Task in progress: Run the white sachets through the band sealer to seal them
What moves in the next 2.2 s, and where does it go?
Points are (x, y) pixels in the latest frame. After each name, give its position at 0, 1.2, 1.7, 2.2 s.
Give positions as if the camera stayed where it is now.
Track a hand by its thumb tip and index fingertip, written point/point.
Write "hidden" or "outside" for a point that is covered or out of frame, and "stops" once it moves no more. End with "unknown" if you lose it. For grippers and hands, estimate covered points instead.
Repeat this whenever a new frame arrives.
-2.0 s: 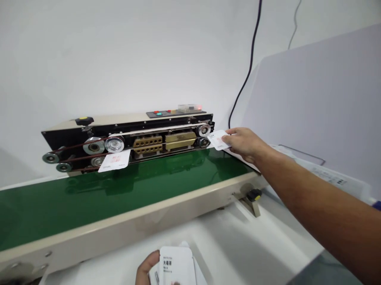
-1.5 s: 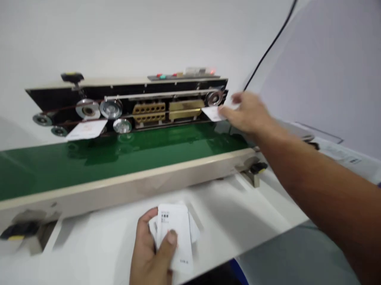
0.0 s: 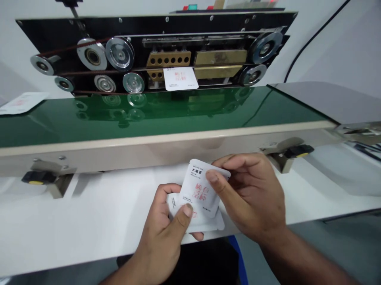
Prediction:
white sachet with red print: (204, 188) (325, 97) (292, 69) (265, 69)
right hand: (210, 169)/(224, 166) (324, 85)/(365, 60) (304, 49)/(299, 56) (273, 57)/(283, 56)

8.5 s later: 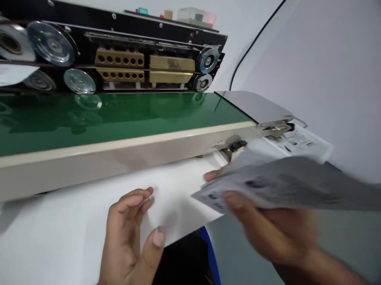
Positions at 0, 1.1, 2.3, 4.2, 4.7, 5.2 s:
small stack of white sachets: hidden (148, 202) (126, 209) hidden hidden (113, 211)
white sachet with red print: hidden hidden (145, 200) (248, 86) (222, 80) (177, 83)
left hand: (156, 215)/(142, 198) (158, 219)/(142, 179) (132, 197)/(135, 187) unknown

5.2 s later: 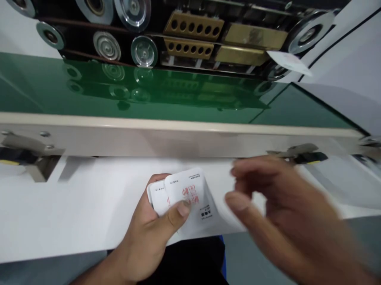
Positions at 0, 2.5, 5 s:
small stack of white sachets: (158, 196) (157, 196) (177, 205)
white sachet with red print: (192, 198) (299, 56) (299, 56)
white sachet with red print: hidden (187, 201) (304, 53)
left hand: (184, 198)/(177, 179) (181, 190)/(178, 185) (158, 174)/(169, 185)

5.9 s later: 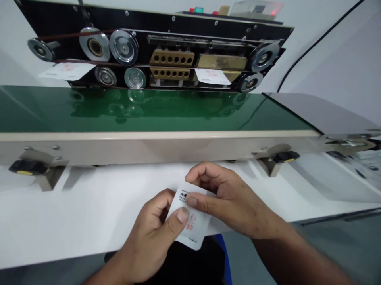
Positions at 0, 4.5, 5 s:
right hand: (186, 195)/(189, 184) outside outside

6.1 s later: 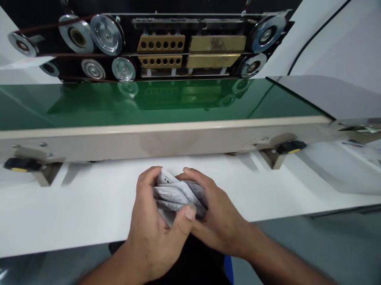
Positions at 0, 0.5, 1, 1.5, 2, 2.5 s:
thick stack of white sachets: (177, 196) (174, 195) (168, 199) (154, 206) (150, 204) (163, 205)
white sachet with red print: hidden hidden hidden (176, 195) (174, 195) (205, 187)
left hand: (185, 204)/(159, 170) (191, 217)/(158, 171) (207, 251)/(176, 170) (162, 213)/(172, 165) (163, 200)/(178, 174) (165, 205)/(180, 174)
right hand: (182, 209)/(184, 170) (175, 211)/(188, 167) (162, 222)/(188, 179) (180, 200)/(203, 168) (180, 202)/(185, 178) (224, 182)/(227, 160)

